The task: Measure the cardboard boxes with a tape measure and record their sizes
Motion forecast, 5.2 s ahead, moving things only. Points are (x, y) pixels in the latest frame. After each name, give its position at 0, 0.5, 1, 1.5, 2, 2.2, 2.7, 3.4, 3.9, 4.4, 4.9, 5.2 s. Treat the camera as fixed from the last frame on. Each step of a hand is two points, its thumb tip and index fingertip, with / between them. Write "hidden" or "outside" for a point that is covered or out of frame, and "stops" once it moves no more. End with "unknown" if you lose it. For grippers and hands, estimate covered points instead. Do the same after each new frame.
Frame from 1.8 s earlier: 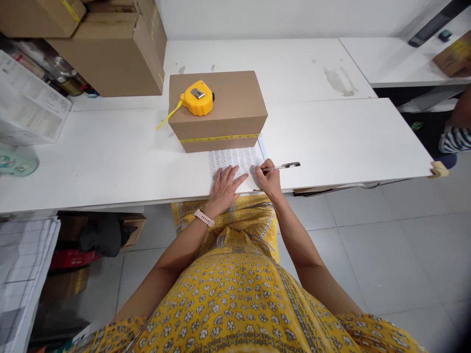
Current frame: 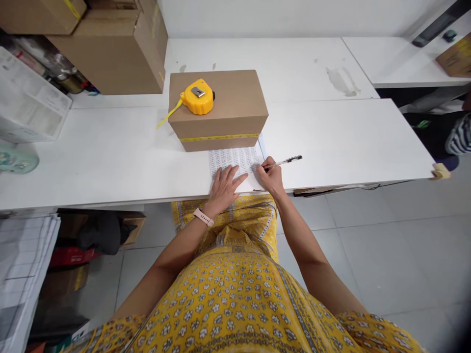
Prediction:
yellow tape measure: (198, 97) (198, 97) (198, 97) (198, 97) (198, 97) (198, 97) (198, 97) (198, 97) (214, 116) (128, 83) (144, 97) (143, 98)
black and clear pen: (283, 162) (284, 162) (283, 161) (284, 162) (285, 162) (287, 162) (291, 167) (281, 176) stops
left hand: (238, 193)/(246, 175) (237, 193)/(246, 175) (237, 193)/(247, 175) (237, 193)/(246, 175) (237, 193)/(246, 175) (237, 193)/(246, 174) (239, 193)/(245, 175) (209, 101)/(191, 83) (211, 98)/(213, 103) (123, 63)/(134, 76) (137, 80)/(147, 89) (136, 81)/(150, 91)
right hand: (258, 166)/(263, 170) (259, 166)/(264, 170) (259, 167)/(264, 170) (259, 166)/(264, 170) (260, 166)/(265, 170) (260, 166)/(265, 170) (291, 157)/(285, 153) (302, 152)/(297, 145) (247, 87)/(235, 121) (285, 72)/(284, 95) (247, 85)/(258, 98) (247, 86)/(257, 99)

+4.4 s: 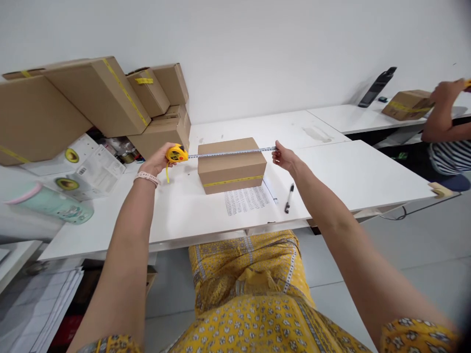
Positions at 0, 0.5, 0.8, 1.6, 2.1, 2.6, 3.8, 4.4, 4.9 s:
small cardboard box with yellow tape: (232, 165) (232, 165) (232, 165) (232, 165) (232, 165) (232, 165) (232, 167) (228, 156) (227, 156)
yellow tape measure: (176, 154) (183, 160) (182, 161) (229, 216) (235, 178) (240, 186) (191, 177) (239, 203) (240, 203)
left hand: (178, 145)/(181, 150) (183, 152)/(186, 156) (182, 153)/(187, 156) (225, 207)/(234, 202) (232, 163)/(237, 171) (240, 174)/(242, 179) (194, 170)/(191, 171) (244, 200)/(238, 193) (246, 203)/(238, 194)
right hand: (274, 137)/(277, 149) (250, 146)/(258, 152) (250, 146)/(258, 153) (235, 133)/(244, 142) (229, 138)/(225, 137) (225, 145)/(222, 144) (253, 139)/(255, 142) (246, 133)/(234, 127) (241, 136)/(228, 133)

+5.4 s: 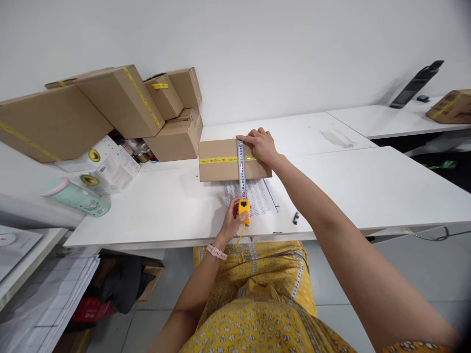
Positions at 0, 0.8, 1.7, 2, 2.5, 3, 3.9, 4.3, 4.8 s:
small cardboard box with yellow tape: (234, 160) (233, 165) (237, 182) (237, 182) (238, 180) (242, 161) (238, 164) stops
yellow tape measure: (243, 210) (235, 220) (254, 272) (252, 257) (226, 181) (237, 156) (234, 159) stops
black and clear pen: (296, 218) (296, 218) (296, 218) (296, 218) (296, 218) (296, 218) (296, 218) (296, 218) (299, 200)
left hand: (249, 211)/(242, 199) (240, 225)/(233, 209) (260, 290)/(254, 250) (258, 272)/(241, 229) (236, 191)/(234, 177) (246, 170)/(243, 152) (243, 224)/(243, 204) (242, 222)/(245, 204) (244, 224)/(243, 211)
right hand: (251, 141)/(237, 137) (247, 145)/(241, 135) (295, 206)/(298, 216) (273, 231)/(280, 243) (271, 210)/(271, 201) (271, 210)/(270, 202) (274, 210)/(270, 206) (277, 211)/(273, 206) (295, 204)/(301, 196)

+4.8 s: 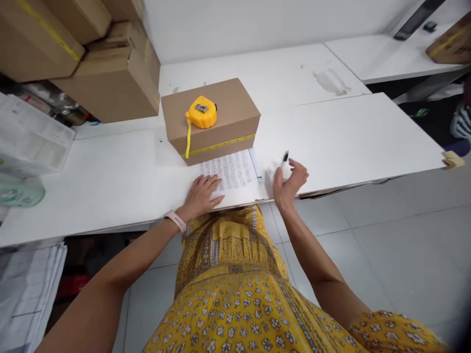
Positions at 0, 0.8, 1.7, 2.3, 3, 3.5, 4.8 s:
black and clear pen: (283, 165) (286, 183) stops
left hand: (221, 195)/(220, 181) (227, 205)/(223, 184) (249, 205)/(254, 195) stops
right hand: (278, 168)/(285, 159) (280, 175)/(279, 179) (255, 179)/(258, 184) stops

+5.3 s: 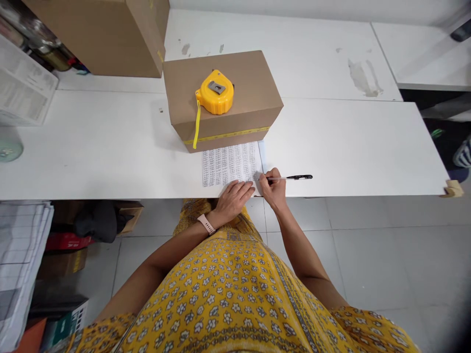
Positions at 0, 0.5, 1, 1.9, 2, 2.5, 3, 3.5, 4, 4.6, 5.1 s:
yellow tape measure: (216, 92) (216, 92) (216, 92) (216, 92) (216, 92) (216, 92) (216, 92) (217, 91) (269, 169) (124, 106) (112, 97)
black and clear pen: (289, 177) (290, 178) (290, 180) (293, 178) (292, 179) (291, 179) (301, 176) (290, 184) stops
left hand: (247, 196)/(254, 190) (247, 196)/(254, 190) (247, 196)/(254, 190) (247, 195)/(253, 190) (247, 195)/(253, 190) (247, 195)/(253, 190) (232, 176)/(236, 168) (231, 108)/(217, 78) (278, 176)/(274, 151) (109, 85)/(130, 96) (102, 83)/(118, 89)
right hand: (260, 174)/(266, 182) (260, 174)/(266, 182) (261, 174)/(267, 182) (262, 174)/(269, 181) (263, 173)/(268, 181) (263, 173)/(269, 181) (297, 160)/(290, 152) (299, 160)/(291, 153) (312, 157)/(280, 153) (306, 66)/(312, 63) (264, 76)/(269, 75)

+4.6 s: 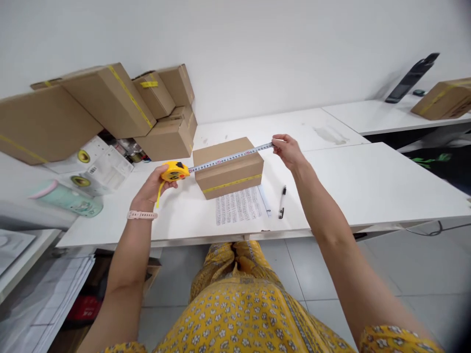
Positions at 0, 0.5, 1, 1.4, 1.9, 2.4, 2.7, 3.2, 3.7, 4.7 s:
small cardboard box with yellow tape: (228, 168) (228, 168) (228, 168) (228, 168) (228, 168) (224, 167) (222, 168) (212, 172) stops
yellow tape measure: (175, 173) (168, 170) (175, 170) (180, 169) (179, 167) (216, 206) (202, 193) (210, 183) (212, 181) (214, 201)
right hand: (270, 141)/(274, 139) (251, 148)/(255, 147) (248, 147)/(252, 154) (249, 147)/(253, 155) (250, 144)/(255, 150) (238, 142)/(240, 150) (251, 159)/(252, 158) (246, 171)/(241, 171) (246, 171)/(242, 171) (222, 150)/(217, 150)

